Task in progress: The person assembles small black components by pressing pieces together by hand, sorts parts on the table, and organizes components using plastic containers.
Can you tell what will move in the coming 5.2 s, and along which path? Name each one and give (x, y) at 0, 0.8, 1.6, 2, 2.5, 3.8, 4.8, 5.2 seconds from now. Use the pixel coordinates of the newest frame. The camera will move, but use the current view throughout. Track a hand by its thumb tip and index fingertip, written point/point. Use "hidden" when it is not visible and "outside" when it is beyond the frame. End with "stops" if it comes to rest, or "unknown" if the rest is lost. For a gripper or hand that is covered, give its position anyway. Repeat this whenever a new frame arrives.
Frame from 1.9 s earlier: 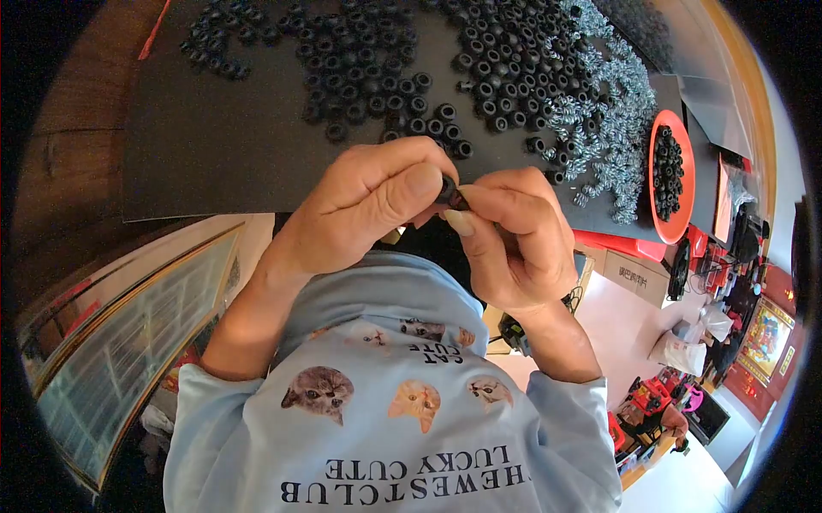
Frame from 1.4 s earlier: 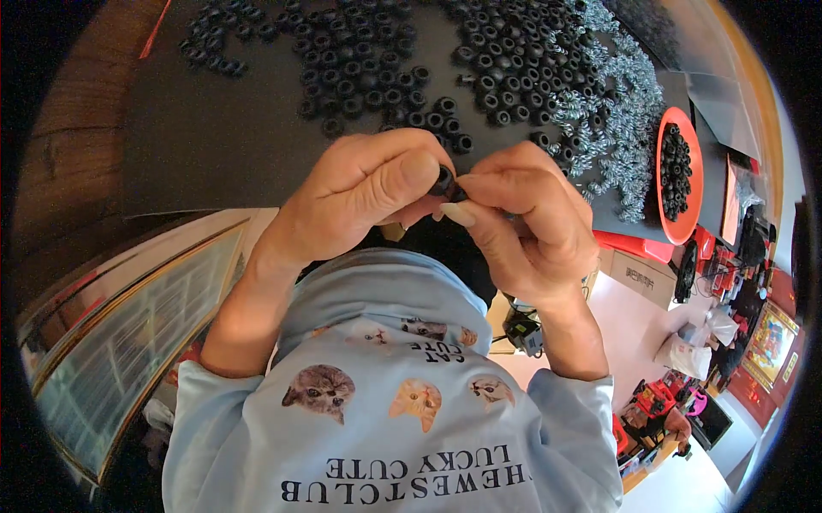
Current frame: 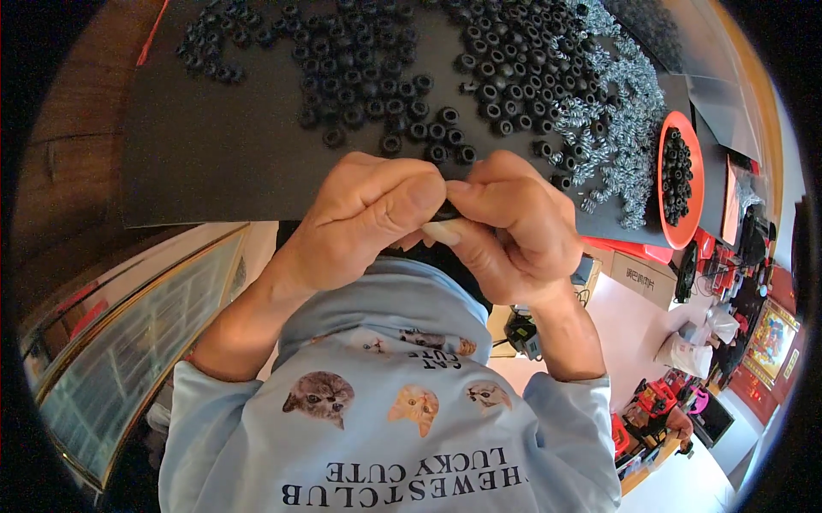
round black plastic shell: (446, 208) (442, 171) (451, 184) (445, 179) hidden hidden hidden hidden
left hand: (440, 189)/(432, 217) (415, 142)/(418, 197) (437, 170)/(463, 190) (435, 163)/(456, 186) (419, 166)/(449, 179) (437, 173)/(450, 188) (468, 214)/(449, 224) (465, 207)/(471, 211)
right hand: (426, 229)/(451, 196) (453, 197)/(451, 167) (456, 209)/(458, 164) (458, 214)/(469, 192) (597, 189)/(623, 166) (693, 185)/(691, 164) (451, 56)/(424, 28) (457, 60)/(450, 38)

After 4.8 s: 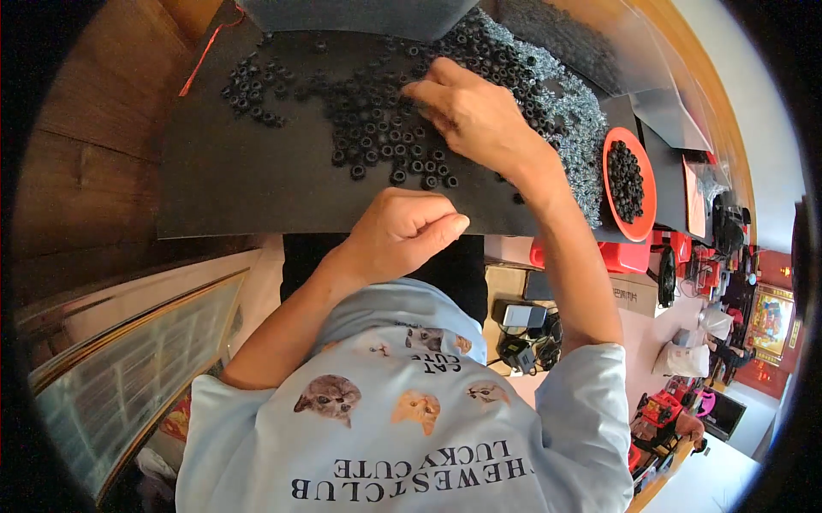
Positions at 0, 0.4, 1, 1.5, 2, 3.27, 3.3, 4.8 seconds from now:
round black plastic shell: hidden (432, 105) (432, 129) (428, 145) (395, 130) (424, 176) (421, 175) (440, 197)
left hand: (458, 223)/(444, 235) (456, 215)/(460, 220) (420, 131)/(430, 123) (407, 141)/(429, 133) (387, 129)/(401, 125) (417, 160)/(431, 173) (415, 162)/(430, 175) (435, 193)/(443, 200)
right hand: (437, 111)/(418, 91) (443, 115)/(438, 99) (466, 148)/(455, 107) (447, 153)/(445, 130) (456, 121)/(458, 114) (503, 170)/(511, 146) (515, 156)/(523, 135) (575, 123)/(574, 117)

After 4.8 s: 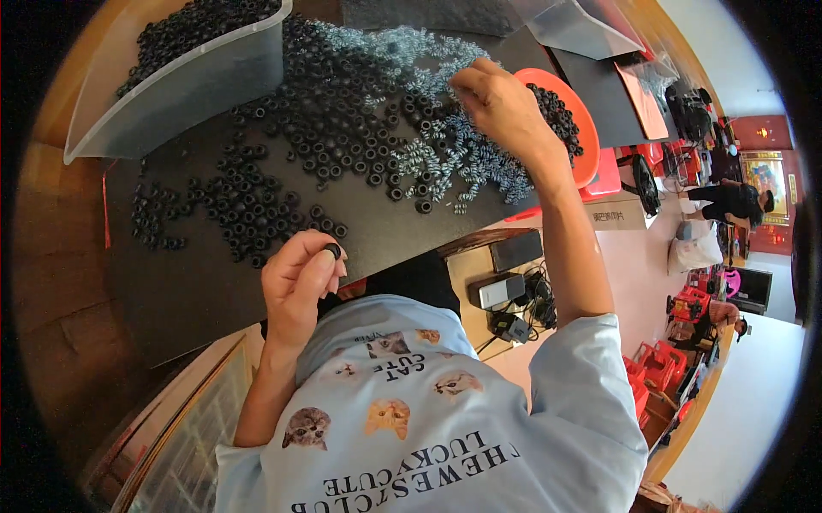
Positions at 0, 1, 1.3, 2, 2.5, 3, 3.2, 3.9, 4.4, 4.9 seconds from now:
round black plastic shell: (331, 251) (331, 252) (332, 253) (333, 254) (326, 237) (315, 235) (317, 234) (311, 231) (319, 233) (304, 233)
small metal spring: hidden hidden hidden hidden (342, 172) (306, 232) (313, 229) (312, 225) hidden hidden
left hand: (324, 251)/(337, 251) (324, 253)/(339, 255) (327, 253)/(340, 256) (327, 256)/(341, 256) (315, 238)/(333, 237) (297, 236)/(323, 231) (301, 238)/(324, 229) (295, 234)/(317, 221) (304, 239)/(323, 225) (287, 239)/(310, 222)
right hand: (462, 90)/(460, 83) (451, 51)/(445, 45) (452, 51)/(444, 47) (452, 52)/(449, 45) (344, 179)/(353, 177) (311, 225)/(307, 226) (318, 219)/(312, 223) (325, 229)/(318, 223) (354, 233)/(323, 225) (332, 257)/(304, 225)

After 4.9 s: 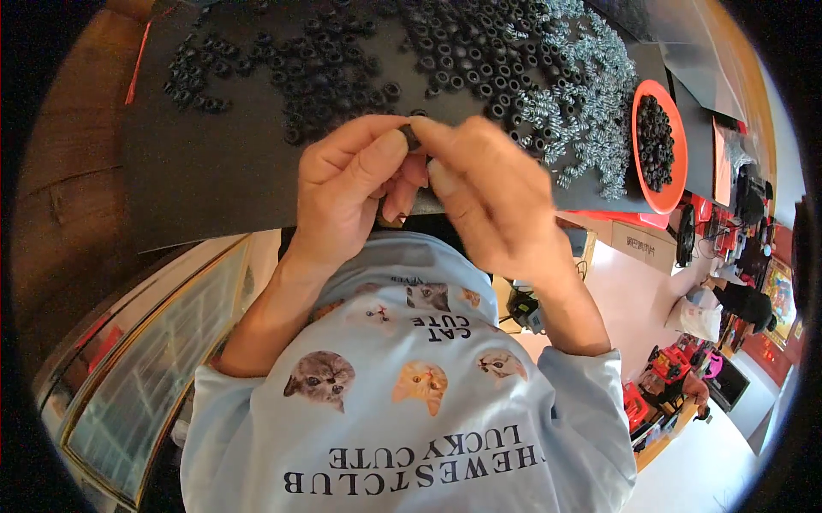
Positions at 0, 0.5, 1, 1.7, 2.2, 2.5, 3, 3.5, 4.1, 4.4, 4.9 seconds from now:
round black plastic shell: (408, 137) (412, 149) (414, 150) (417, 144) (442, 155) (453, 151) (455, 159) (462, 191) (465, 205) (464, 208) (456, 216)
small metal spring: hidden hidden hidden (422, 144) (447, 154) hidden hidden hidden hidden hidden hidden
small black plastic plunger: hidden hidden hidden (452, 131) (470, 146) (467, 150) (466, 161) (473, 199) hidden hidden hidden
left hand: (386, 137)/(419, 128) (397, 148)/(422, 152) (399, 148)/(423, 152) (396, 139)/(425, 149) (424, 145)/(441, 162) (438, 140)/(456, 167) (443, 153)/(461, 163) (461, 183)/(456, 193) (462, 190)/(434, 221) (457, 193)/(431, 225) (450, 189)/(426, 216)
right hand: (437, 178)/(425, 127) (433, 42)/(425, 30) (425, 45)/(415, 40) (465, 135)/(461, 128) (477, 155)/(475, 148) (478, 160)/(477, 153) (478, 170)/(478, 158) (475, 213)/(482, 198) (462, 219)/(472, 192) (462, 216)/(472, 199) (460, 230)/(487, 223)

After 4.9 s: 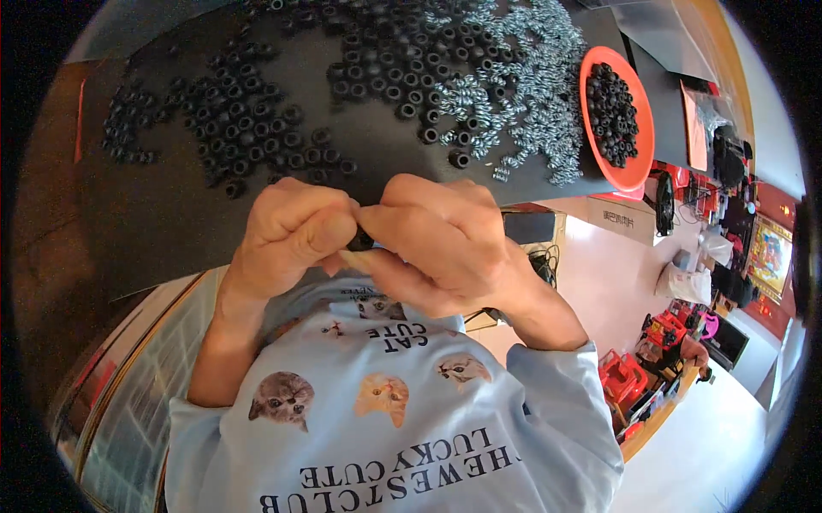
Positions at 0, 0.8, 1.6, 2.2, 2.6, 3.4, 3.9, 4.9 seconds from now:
round black plastic shell: hidden hidden hidden (331, 74) (341, 135) (291, 153) (309, 145) (346, 129)
left hand: (343, 214)/(338, 239) (390, 220)/(351, 238) (383, 220)/(352, 230) (347, 188)/(352, 189) (311, 136)/(357, 129) (240, 114)/(271, 102) (219, 64)/(271, 35) (314, 117)/(360, 110)
right hand: (370, 252)/(393, 242) (531, 96)/(524, 64) (353, 45)/(323, 27) (348, 92)/(324, 45) (362, 155)/(343, 73) (383, 111)/(376, 86) (349, 109)/(335, 78) (360, 148)/(353, 106)

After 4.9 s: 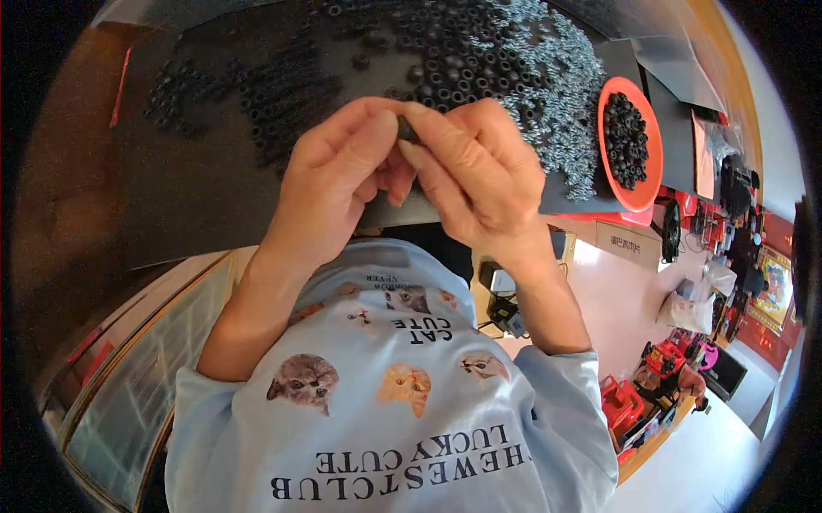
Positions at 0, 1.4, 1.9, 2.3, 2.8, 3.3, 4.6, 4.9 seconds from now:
round black plastic shell: (406, 130) (388, 148) (399, 153) (395, 147) (381, 154) (389, 170) (359, 197) (330, 160)
small metal spring: hidden hidden hidden hidden (435, 126) (388, 160) hidden (333, 158)
left hand: (380, 114)/(417, 115) (389, 158)/(389, 135) (401, 163)/(396, 138) (391, 154)/(399, 131) (354, 158)/(391, 144) (385, 183)/(386, 159) (338, 187)/(370, 186) (313, 157)/(342, 156)
right hand: (415, 148)/(417, 110) (561, 25)/(560, 21) (564, 28)/(568, 29) (563, 26)/(566, 25) (442, 117)/(439, 109) (404, 148)/(392, 142) (391, 207)/(371, 178) (424, 97)/(414, 92)

